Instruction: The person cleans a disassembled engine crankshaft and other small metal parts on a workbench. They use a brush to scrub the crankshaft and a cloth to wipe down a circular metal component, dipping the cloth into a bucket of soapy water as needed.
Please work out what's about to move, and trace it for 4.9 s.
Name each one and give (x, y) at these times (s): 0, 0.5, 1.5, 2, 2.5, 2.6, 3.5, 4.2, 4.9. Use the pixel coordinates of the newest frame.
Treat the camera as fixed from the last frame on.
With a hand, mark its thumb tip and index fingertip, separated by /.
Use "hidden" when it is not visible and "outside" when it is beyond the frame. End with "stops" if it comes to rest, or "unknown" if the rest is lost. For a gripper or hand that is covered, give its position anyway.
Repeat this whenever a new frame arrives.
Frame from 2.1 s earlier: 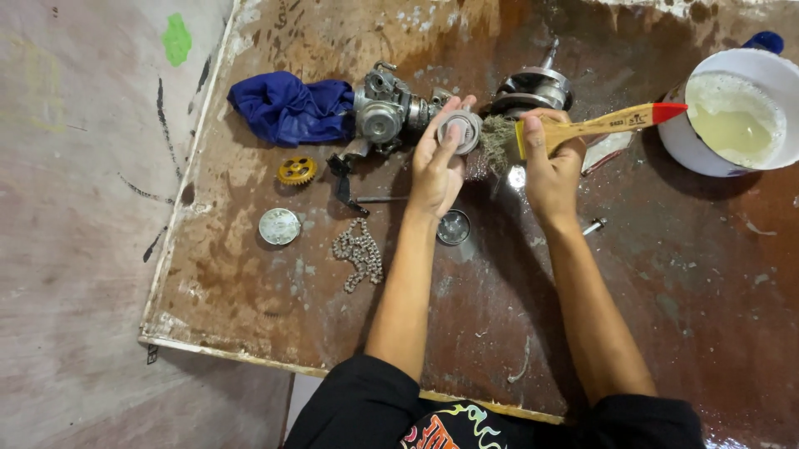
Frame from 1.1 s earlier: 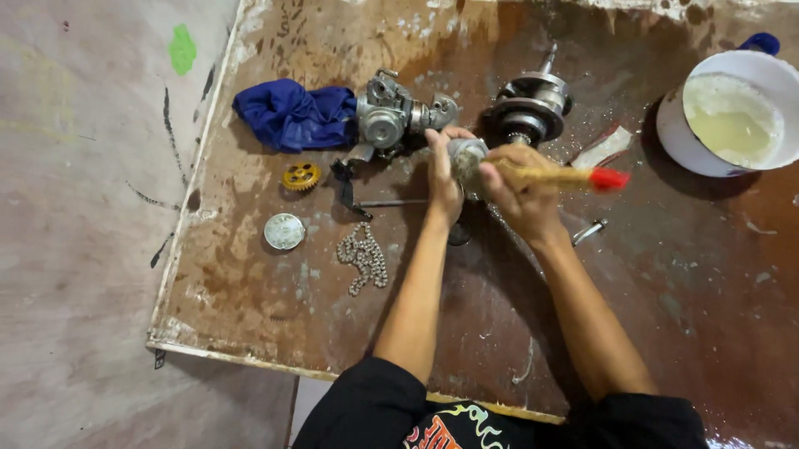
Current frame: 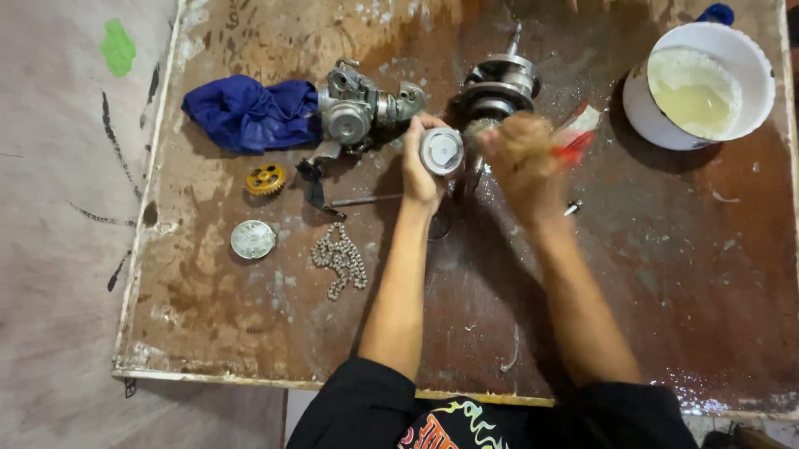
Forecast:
silver metal piston: (441, 151) (443, 131) (444, 123) (433, 144) (426, 150) (422, 148) (428, 148) (436, 148) (431, 153)
yellow paintbrush with red tip: (531, 147) (609, 167) (606, 175) stops
red-brown and white sandpaper piece: (579, 126) (579, 126) (493, 127) (459, 141) (444, 146) (442, 159) (438, 154) (434, 165) (684, 88)
left hand: (416, 123)/(443, 131) (423, 120)/(452, 113) (419, 120)/(430, 97) (398, 113)/(424, 120) (393, 120)/(415, 129) (392, 120)/(414, 129) (407, 120)/(425, 122) (415, 117)/(430, 126) (404, 119)/(426, 131)
right hand: (498, 131)/(509, 132) (600, 170)/(641, 152) (498, 136)/(485, 127) (464, 144)/(464, 130) (444, 150)/(442, 135) (443, 155)/(439, 141) (440, 153)/(442, 145) (455, 153)/(453, 147) (676, 96)/(685, 92)

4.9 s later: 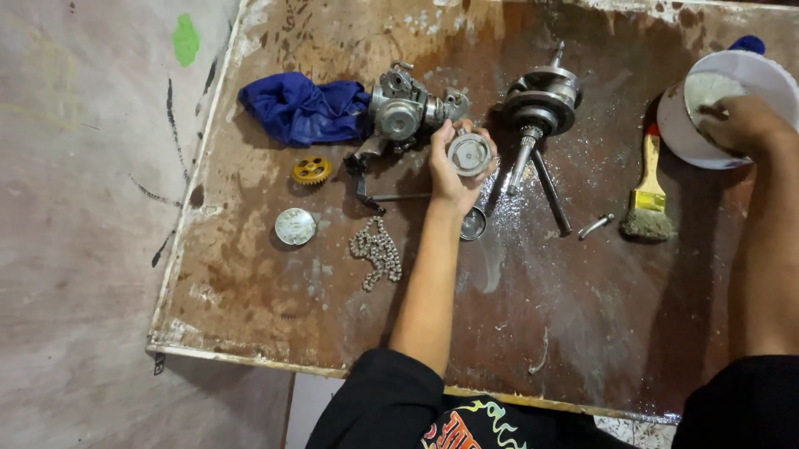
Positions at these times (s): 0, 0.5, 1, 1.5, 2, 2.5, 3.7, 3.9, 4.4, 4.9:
red-brown and white sandpaper piece: (713, 112) (712, 111) (735, 86) (655, 80) (482, 168) (483, 137) (476, 148) (472, 154) (484, 140) (475, 135)
right hand: (705, 119)/(713, 117) (708, 133)/(724, 116) (738, 109)/(731, 97) (656, 89)/(649, 86) (488, 169)/(484, 157) (489, 155)/(485, 142) (480, 152)/(478, 145) (481, 153)/(480, 144) (486, 149)/(486, 140) (487, 177)/(476, 136)

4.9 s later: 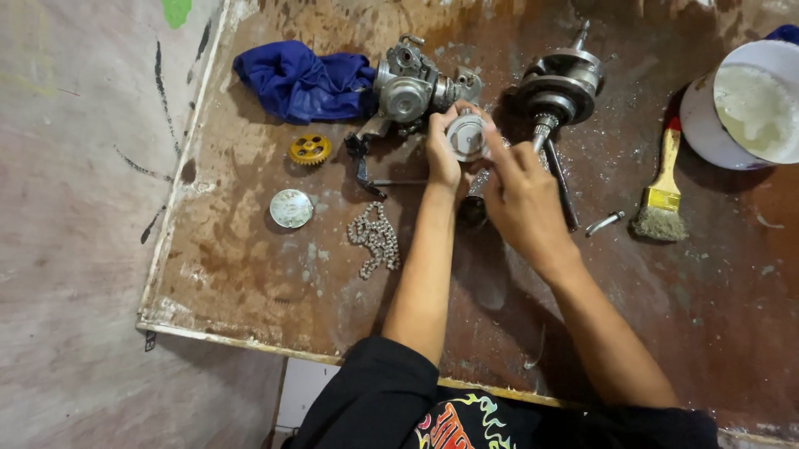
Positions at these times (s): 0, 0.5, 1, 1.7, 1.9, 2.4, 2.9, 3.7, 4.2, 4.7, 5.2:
silver metal piston: (467, 137) (468, 138) (478, 140) (469, 140) (469, 140) (486, 128) (489, 131) (465, 129) stops
red-brown and white sandpaper piece: (488, 130) (492, 125) (496, 120) (486, 131) (487, 128) (499, 135) (524, 171) (763, 85) (731, 102) (734, 113) (760, 107)
left hand: (444, 112)/(472, 114) (443, 115)/(470, 117) (453, 109)/(481, 115) (456, 114)/(477, 114) (452, 112)/(476, 112) (507, 148)/(490, 104) (511, 146)/(495, 105) (443, 104)/(467, 106) stops
right hand: (498, 174)/(489, 131) (481, 192)/(467, 141) (504, 125)/(508, 120) (489, 150)/(499, 126) (495, 150)/(495, 130) (524, 131)/(524, 126) (524, 184)/(527, 142) (774, 94)/(764, 85) (726, 106)/(721, 98) (718, 121)/(722, 126) (738, 112)/(747, 111)

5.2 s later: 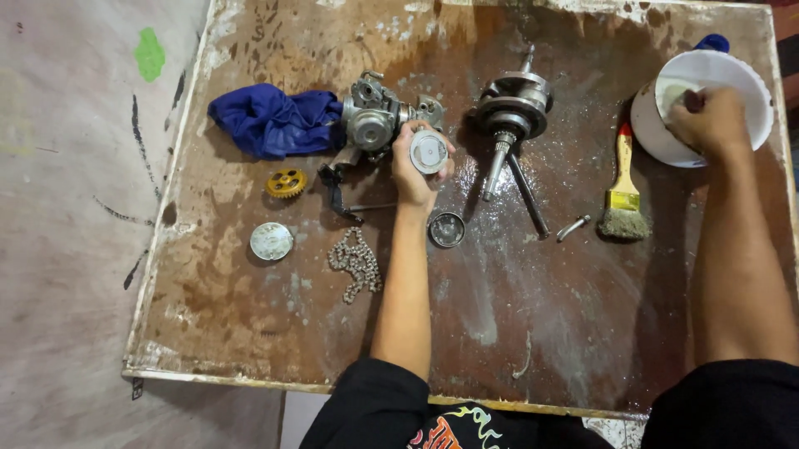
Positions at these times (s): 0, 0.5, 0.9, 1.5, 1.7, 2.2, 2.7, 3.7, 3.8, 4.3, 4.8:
red-brown and white sandpaper piece: (693, 101) (704, 74) (707, 49) (444, 144) (444, 142) (429, 150) (406, 149) hidden hidden hidden hidden
left hand: (400, 128)/(426, 131) (408, 130)/(430, 132) (411, 126)/(439, 132) (421, 134)/(445, 133) (420, 136)/(443, 130) (420, 137)/(444, 136) (410, 138)/(434, 128) (412, 136)/(439, 133) (410, 134)/(434, 131) (411, 138)/(435, 135) (405, 135)/(432, 132)
right hand: (675, 107)/(682, 106) (719, 63)/(698, 92) (689, 66)/(687, 64) (444, 167)/(434, 141) (437, 165)/(426, 138) (451, 159)/(439, 129) (426, 169)/(414, 137) (437, 181)/(418, 149) stops

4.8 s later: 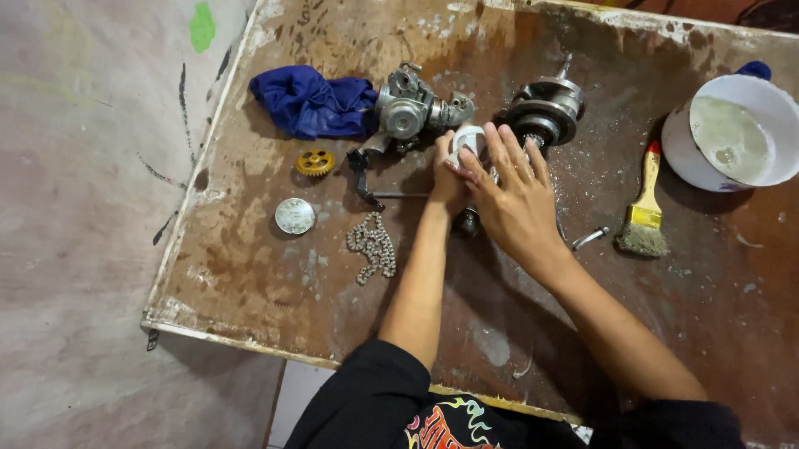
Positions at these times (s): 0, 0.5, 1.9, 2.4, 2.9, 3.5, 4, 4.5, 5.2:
silver metal piston: (467, 146) (457, 159) (466, 152) (467, 151) (499, 140) (478, 144) (480, 140) (474, 152) (468, 148)
red-brown and white sandpaper piece: hidden (476, 151) (487, 148) (511, 129) (549, 130) (771, 126) (763, 127) (669, 131) (481, 138)
left hand: (446, 134)/(474, 135) (450, 139)/(478, 136) (435, 136)/(464, 136) (433, 138)/(468, 131) (508, 150)/(488, 123) (500, 140)/(496, 139) (461, 126)/(479, 126) (460, 133)/(476, 136) (452, 133)/(466, 139)
right hand: (477, 183)/(465, 148) (484, 177)/(473, 144) (490, 179)/(479, 161) (525, 156)/(517, 138) (560, 141)/(561, 145) (747, 135)/(744, 135) (782, 125)/(782, 116) (760, 104)/(755, 106) (497, 130)/(486, 123)

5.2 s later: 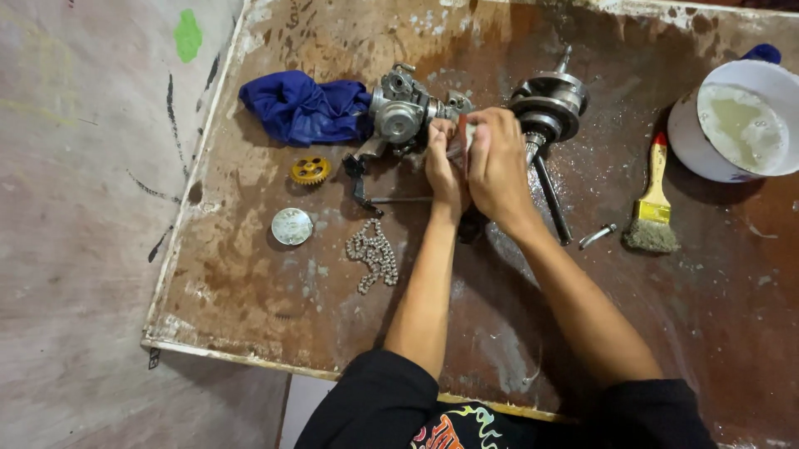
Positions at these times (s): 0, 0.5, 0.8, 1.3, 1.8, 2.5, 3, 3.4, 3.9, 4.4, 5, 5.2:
silver metal piston: (456, 147) (461, 146) (465, 146) (472, 146) (480, 147) (482, 148) (482, 152) (492, 156) (459, 143) (468, 149) (471, 138) (476, 139)
red-brown and white sandpaper piece: (467, 137) (476, 129) (459, 137) (466, 141) (529, 140) (509, 153) (506, 157) (492, 168) (522, 150) (493, 148) (516, 142) (516, 143)
left hand: (438, 132)/(453, 138) (444, 139)/(449, 137) (443, 135)/(459, 126) (424, 125)/(466, 125) (440, 117)/(497, 133) (457, 125)/(499, 138) (457, 128)/(496, 138) (467, 136)/(499, 145) (430, 124)/(475, 124) (444, 135)/(483, 136) (439, 133)/(470, 117) (444, 134)/(474, 118)
right hand: (482, 128)/(472, 121) (484, 118)/(471, 144) (460, 142)/(465, 126) (453, 150)/(468, 117) (519, 141)/(518, 129) (499, 149)/(501, 132) (511, 168)/(495, 140) (499, 185)/(494, 162) (543, 176)/(519, 155) (499, 164)/(486, 161) (497, 153)/(505, 135) (496, 155)/(503, 135)

